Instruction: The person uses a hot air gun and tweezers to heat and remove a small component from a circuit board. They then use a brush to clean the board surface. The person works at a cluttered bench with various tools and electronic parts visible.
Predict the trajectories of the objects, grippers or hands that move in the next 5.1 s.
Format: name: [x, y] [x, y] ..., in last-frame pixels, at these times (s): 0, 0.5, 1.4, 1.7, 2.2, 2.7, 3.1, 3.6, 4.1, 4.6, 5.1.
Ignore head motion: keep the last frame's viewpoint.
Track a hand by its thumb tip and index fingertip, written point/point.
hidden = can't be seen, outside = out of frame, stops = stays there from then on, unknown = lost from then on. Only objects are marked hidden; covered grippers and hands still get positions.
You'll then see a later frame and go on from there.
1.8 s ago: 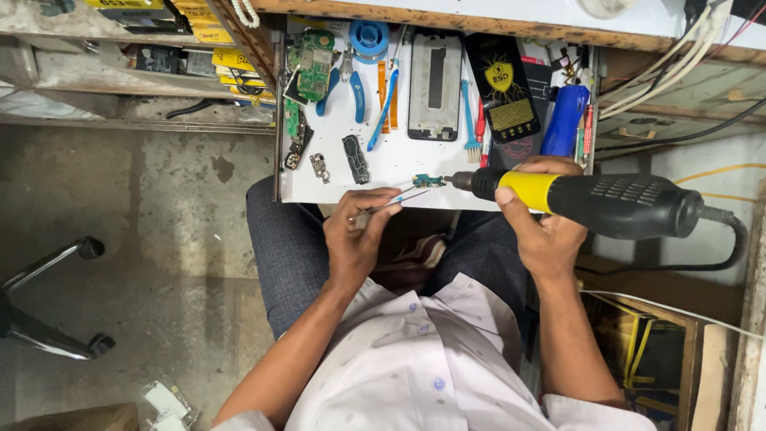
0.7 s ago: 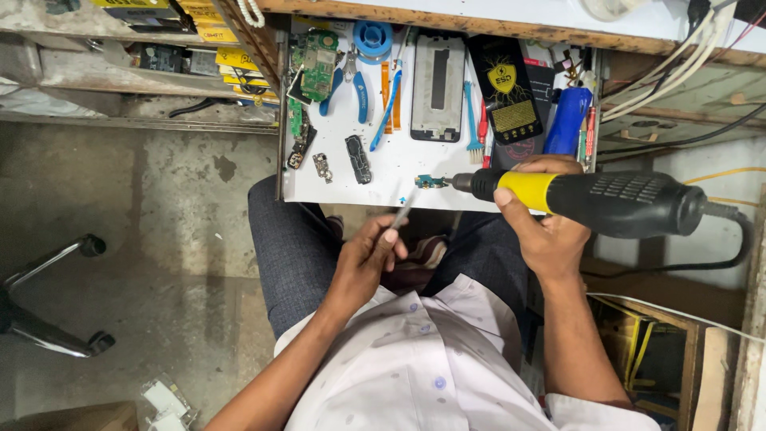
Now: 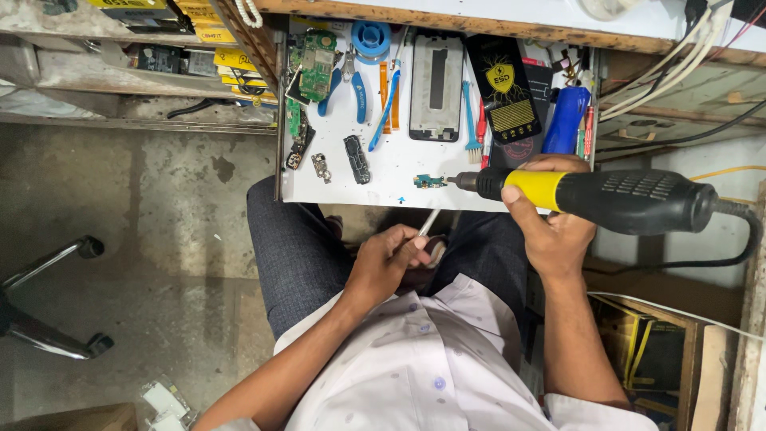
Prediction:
black and yellow hot air gun: [580, 195] [610, 187] [680, 196] [674, 196] [714, 184] outside [750, 196] outside outside outside outside
metal tweezers: [426, 226] [460, 229] [501, 215] [504, 220] [542, 213] [582, 192] [700, 175] outside [758, 152] outside outside
small teal circuit board: [430, 181] [430, 181] [472, 173] [585, 178] stops
left hand: [420, 239]/[422, 243] [465, 229]/[461, 235] [505, 210]/[504, 217] [507, 216]/[507, 223] [549, 210]/[545, 216] [588, 192]/[584, 196] [737, 193]/[699, 192] outside/[759, 178] outside/[755, 170] outside outside
right hand: [507, 187]/[531, 170] [538, 181]/[562, 168] [610, 180]/[638, 167] [604, 186]/[629, 173] [653, 173]/[672, 163] [728, 172]/[750, 161] [715, 178]/[763, 168] [764, 177]/outside outside outside outside

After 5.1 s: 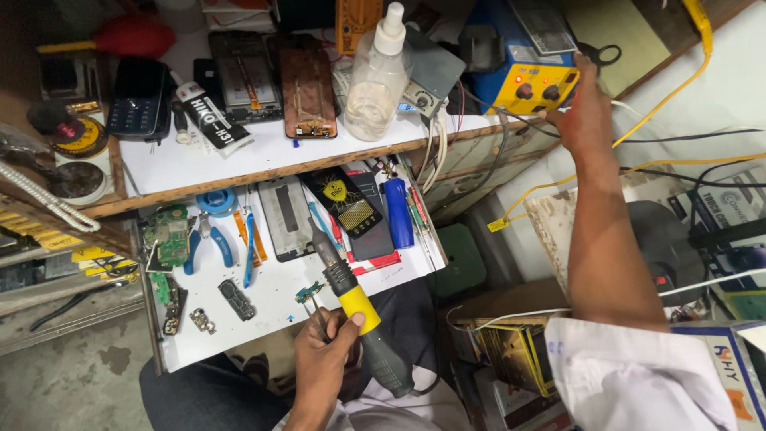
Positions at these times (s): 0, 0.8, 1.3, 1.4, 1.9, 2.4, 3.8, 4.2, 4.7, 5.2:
black and yellow hot air gun: [367, 326] [319, 400] [339, 415] [341, 394] [395, 384] [475, 339] [357, 314] [349, 316] [344, 319] [338, 327]
metal tweezers: [318, 317] [262, 390] [275, 407] [279, 389] [336, 365] [253, 340] [254, 391] [255, 396] [252, 389] [250, 384]
left hand: [358, 318]/[332, 336] [312, 391]/[275, 420] [327, 404]/outside [330, 385]/[290, 416] [384, 371]/[346, 400] [265, 353]/[247, 338] [251, 403]/[262, 402] [251, 393]/[267, 394] stops
right hand: [540, 117]/[576, 57] [499, 107]/[503, 87] outside/[468, 377] outside outside/[421, 359] [470, 378]/[495, 322] [338, 322]/[352, 299] [327, 322]/[340, 302] [321, 326]/[335, 306] [313, 337]/[330, 310]

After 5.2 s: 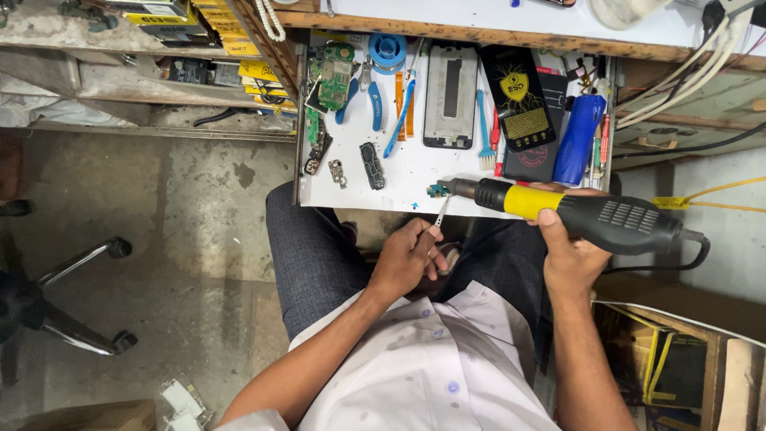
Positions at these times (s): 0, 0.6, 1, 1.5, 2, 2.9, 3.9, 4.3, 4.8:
black and yellow hot air gun: [570, 213] [601, 226] outside outside outside outside outside outside hidden
metal tweezers: [436, 227] [440, 221] [428, 220] [419, 229] [410, 230] [393, 229] [377, 213] [384, 205] [396, 210]
left hand: [436, 230]/[440, 241] [436, 230]/[441, 242] [425, 228]/[431, 234] [419, 228]/[421, 239] [411, 226]/[414, 237] [394, 229]/[399, 239] [377, 208]/[384, 223] [385, 203]/[395, 210] [393, 220]/[398, 234]
right hand: [541, 212]/[565, 195] [575, 222]/[600, 211] [750, 255]/outside outside outside outside outside outside unknown

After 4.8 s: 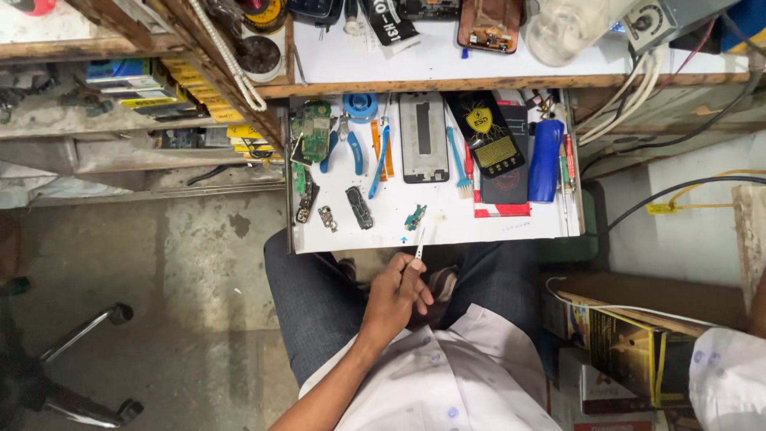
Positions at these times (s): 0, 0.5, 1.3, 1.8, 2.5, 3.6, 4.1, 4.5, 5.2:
black and yellow hot air gun: hidden hidden [682, 281] [633, 257] [569, 223] [576, 237] [592, 230] [626, 212] [540, 201]
metal tweezers: [419, 253] [380, 236] [418, 219] [406, 237] [419, 246] [385, 218] [388, 218] [421, 265] [430, 263]
small teal circuit board: [415, 217] [415, 217] [429, 224] [432, 214] stops
left hand: [418, 262]/[423, 273] [398, 242]/[382, 230] [421, 232]/[415, 215] [421, 229]/[417, 209] [419, 262]/[425, 247] [376, 216]/[399, 211] [379, 215]/[400, 210] [422, 252]/[426, 251] [433, 257]/[435, 262]

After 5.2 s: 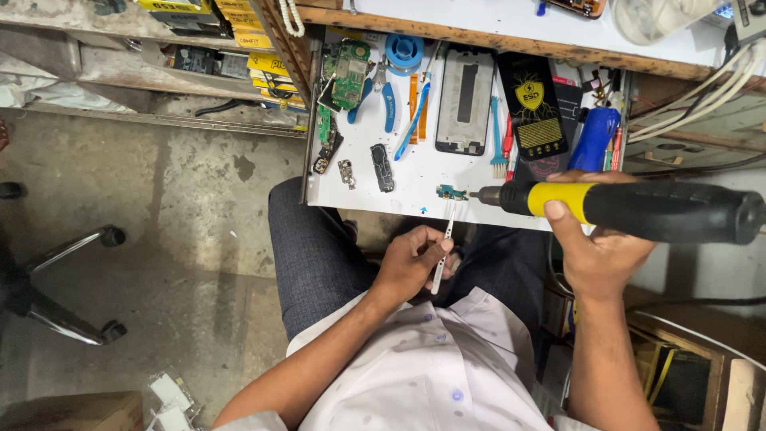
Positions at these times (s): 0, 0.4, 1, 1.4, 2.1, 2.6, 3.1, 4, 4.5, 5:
black and yellow hot air gun: [604, 205] [580, 193] [573, 191] [575, 193] [578, 190] [575, 189] [575, 188] [583, 199] [577, 192] [565, 189]
left hand: [449, 244]/[449, 249] [440, 244]/[446, 228] [446, 250]/[448, 255] [447, 251]/[449, 257] [450, 243]/[455, 248] [450, 240]/[457, 244] [449, 238]/[455, 243] [449, 237]/[453, 244] [446, 237]/[447, 243] [445, 237]/[446, 243]
right hand: [552, 202]/[587, 187] [527, 193]/[557, 179] [520, 193]/[548, 177] [521, 194]/[549, 179] [525, 191]/[554, 177] [523, 191]/[549, 178] [523, 190]/[548, 177] [529, 197]/[561, 182] [524, 192]/[555, 177] [511, 192]/[542, 175]

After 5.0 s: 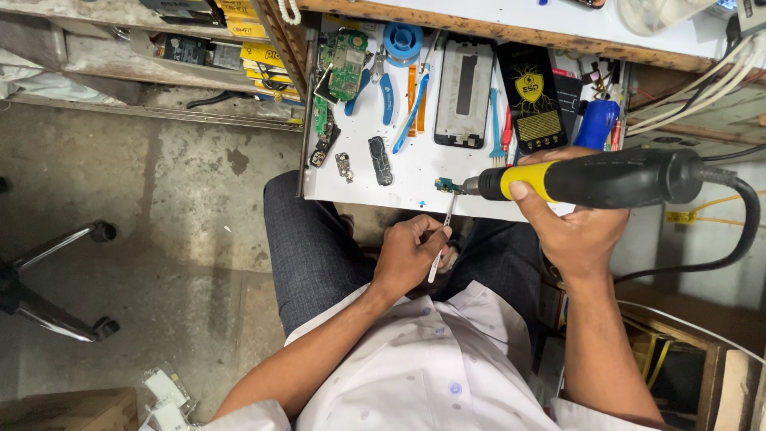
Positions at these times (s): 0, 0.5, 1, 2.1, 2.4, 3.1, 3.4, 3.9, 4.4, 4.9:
black and yellow hot air gun: [572, 181] [564, 176] [565, 172] [566, 170] [566, 168] [588, 174] [586, 176] [587, 174] [590, 171] [588, 187]
right hand: [516, 185]/[548, 167] [510, 181]/[536, 164] [510, 179]/[536, 162] [511, 176]/[529, 166] [512, 175]/[528, 165] [532, 180]/[555, 170] [532, 180]/[550, 170] [531, 179]/[549, 169] [533, 178]/[553, 165] [533, 189]/[558, 177]

